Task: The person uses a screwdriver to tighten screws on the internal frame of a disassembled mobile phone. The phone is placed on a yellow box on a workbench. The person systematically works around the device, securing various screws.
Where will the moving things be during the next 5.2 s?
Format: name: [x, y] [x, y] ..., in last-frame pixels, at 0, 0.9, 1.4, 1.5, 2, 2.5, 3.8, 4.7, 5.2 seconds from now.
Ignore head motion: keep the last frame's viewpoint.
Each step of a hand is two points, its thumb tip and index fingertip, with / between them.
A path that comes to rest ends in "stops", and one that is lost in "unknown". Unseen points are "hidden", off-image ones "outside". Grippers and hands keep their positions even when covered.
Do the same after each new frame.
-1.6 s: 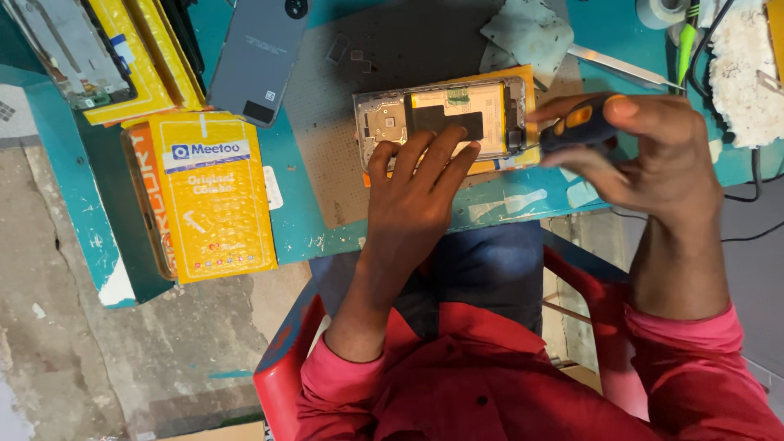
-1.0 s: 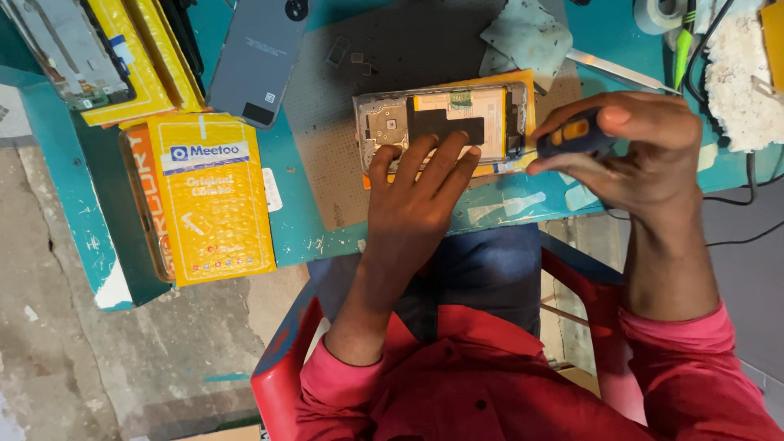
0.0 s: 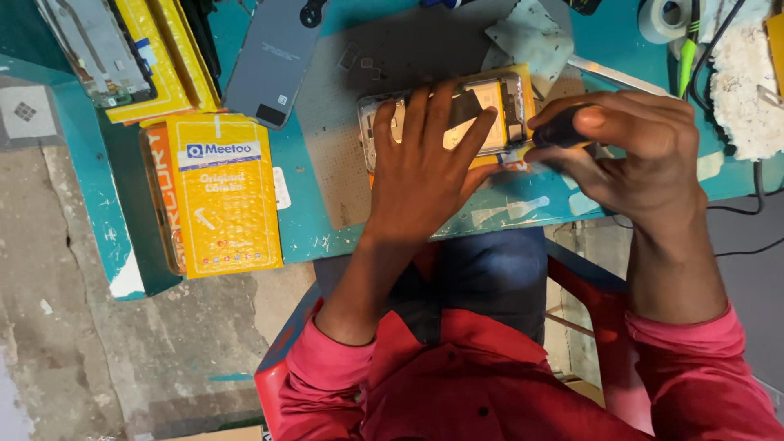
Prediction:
black and orange screwdriver: [555, 131] [557, 137] [597, 114] [653, 98] [662, 58] [663, 63] [613, 230] [444, 65] [426, 74]
left hand: [497, 171]/[487, 107] [497, 177]/[487, 108] [499, 182]/[494, 103] [478, 168]/[465, 93] [363, 50]/[368, 44] [362, 46]/[368, 39] [448, 196]/[451, 192] [372, 143]/[378, 113] [369, 148]/[379, 122]
right hand: [530, 159]/[581, 114] [527, 161]/[572, 113] [558, 141]/[625, 97] [598, 114]/[651, 84] [637, 77]/[636, 86] [629, 73]/[634, 80] [607, 237]/[562, 203] [447, 95]/[462, 22] [434, 95]/[435, 36]

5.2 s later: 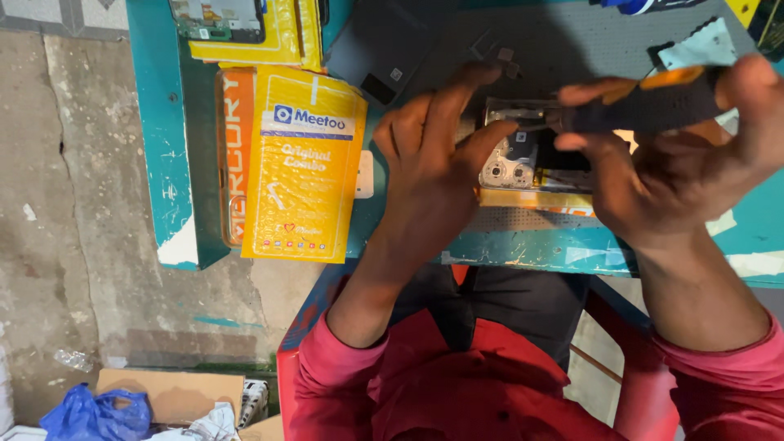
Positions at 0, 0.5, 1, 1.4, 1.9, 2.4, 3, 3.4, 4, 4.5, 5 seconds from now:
black and orange screwdriver: [631, 104] [601, 165] [589, 173] [588, 170] [580, 168] [543, 177] [535, 153] [520, 167] [537, 157] [514, 171] [523, 166]
left hand: [479, 149]/[507, 125] [475, 184]/[494, 172] [468, 190]/[493, 171] [467, 191]/[491, 174] [475, 191]/[492, 174] [492, 208]/[478, 134] [506, 211]/[465, 121] [505, 205]/[467, 121] [500, 208]/[466, 123] [497, 203]/[473, 137] [504, 205]/[471, 118]
right hand: [593, 117]/[744, 86] [559, 167]/[685, 147] [556, 176]/[657, 153] [573, 191]/[637, 143] [562, 208]/[627, 141] [511, 199]/[575, 156] [504, 188]/[542, 135] [524, 181]/[537, 154] [503, 193]/[541, 136] [511, 174]/[519, 162] [499, 194]/[520, 157]

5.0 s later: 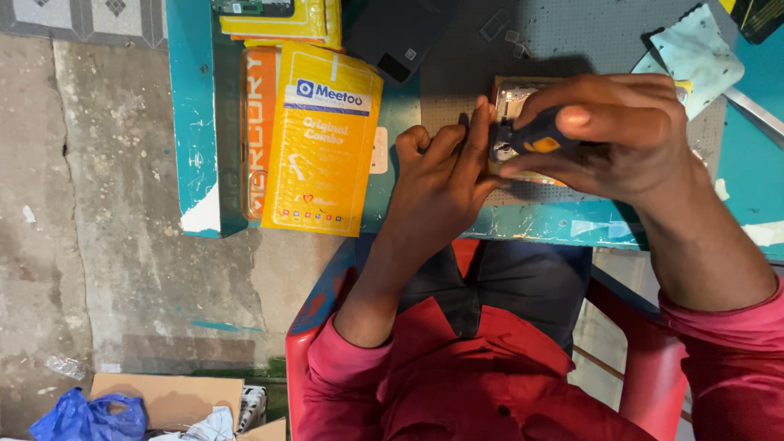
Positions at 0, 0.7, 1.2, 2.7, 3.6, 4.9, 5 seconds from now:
black and orange screwdriver: [539, 135] [534, 138] [531, 132] outside outside [665, 194] [654, 202]
left hand: [512, 188]/[481, 101] [514, 183]/[483, 101] [515, 189]/[481, 100] [492, 43]/[512, 24] [511, 12]/outside [502, 180]/[498, 148] [502, 182]/[497, 149]
right hand: [512, 170]/[543, 117] [512, 169]/[544, 126] [530, 152]/[544, 109] [741, 32]/[752, 31] [724, 56]/[737, 51] [595, 209]/[625, 172] [579, 199]/[619, 181]

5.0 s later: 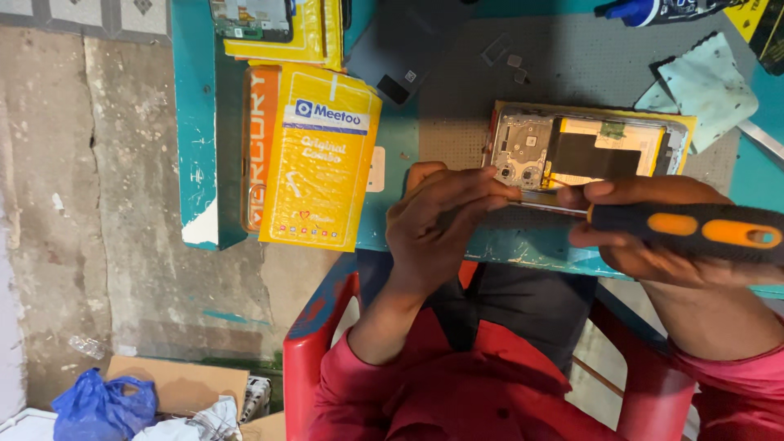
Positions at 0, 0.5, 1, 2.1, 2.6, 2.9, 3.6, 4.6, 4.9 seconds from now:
black and orange screwdriver: [662, 224] [658, 226] [631, 169] [595, 197] [575, 198] [576, 192] [574, 178] [555, 180] [557, 181]
left hand: [495, 200]/[490, 166] [505, 201]/[496, 181] [485, 190]/[523, 157] [485, 190]/[492, 147] [477, 186]/[487, 144] [487, 192]/[477, 143] [512, 198]/[486, 151] stops
right hand: [585, 216]/[624, 201] [609, 229]/[620, 194] [694, 181]/[602, 158] [674, 191]/[561, 185] [531, 202]/[570, 190] [538, 213]/[592, 181] [544, 204]/[591, 166] [531, 211]/[571, 175] [533, 213]/[574, 177]

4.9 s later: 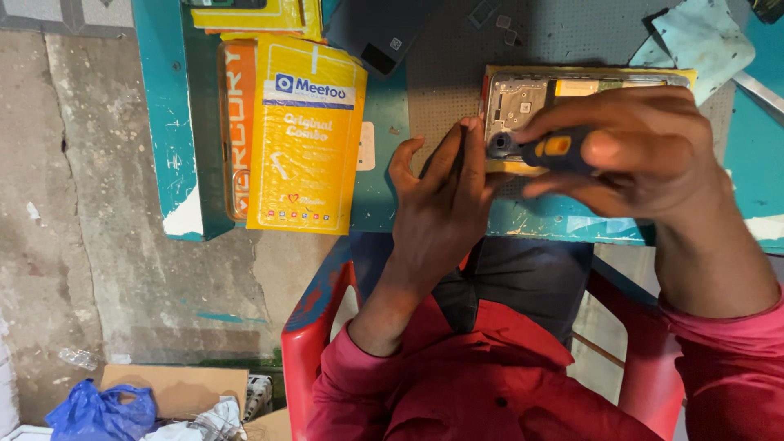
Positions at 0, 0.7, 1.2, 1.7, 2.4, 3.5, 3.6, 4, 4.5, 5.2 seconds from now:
black and orange screwdriver: [554, 148] [555, 144] [553, 143] [548, 153] [548, 154] outside outside outside outside outside
left hand: [506, 174]/[475, 123] [508, 173]/[473, 120] [501, 174]/[473, 120] [507, 176]/[474, 122] [502, 172]/[474, 121] outside outside outside [622, 158]/[655, 143] [641, 194]/[677, 179]
right hand: [528, 186]/[575, 138] [529, 169]/[560, 132] [519, 187]/[567, 131] [529, 179]/[563, 137] [518, 175]/[560, 150] [767, 102]/outside [762, 104]/outside [765, 101]/outside outside [778, 301]/[767, 262]

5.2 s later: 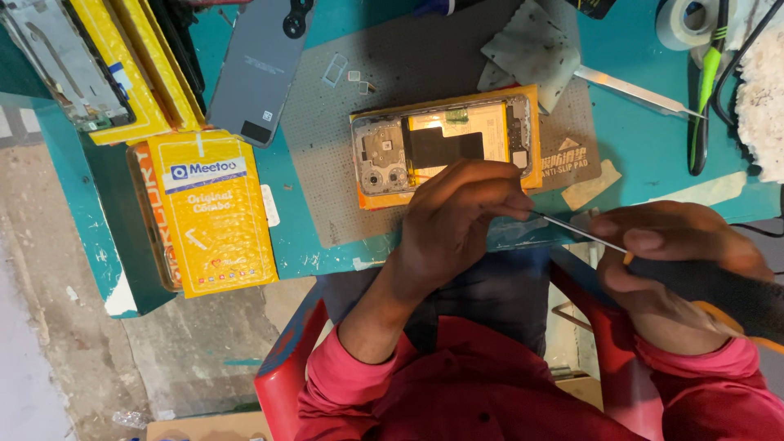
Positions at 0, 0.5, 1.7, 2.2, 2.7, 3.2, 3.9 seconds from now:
black and orange screwdriver: [692, 282] [670, 177] [594, 118] [575, 112] [588, 101] [572, 102] [586, 106]
left hand: [510, 199]/[514, 185] [518, 148]/[514, 140] [477, 152]/[502, 122] [353, 153]/[351, 130] [363, 55]/[366, 41] [357, 57]/[370, 46] [376, 155]/[379, 158]
right hand: [668, 274]/[643, 240] [591, 196]/[700, 135] [533, 138]/[658, 101] [559, 128]/[620, 80] [550, 135]/[625, 85] [544, 131]/[603, 71] [545, 134]/[623, 72]

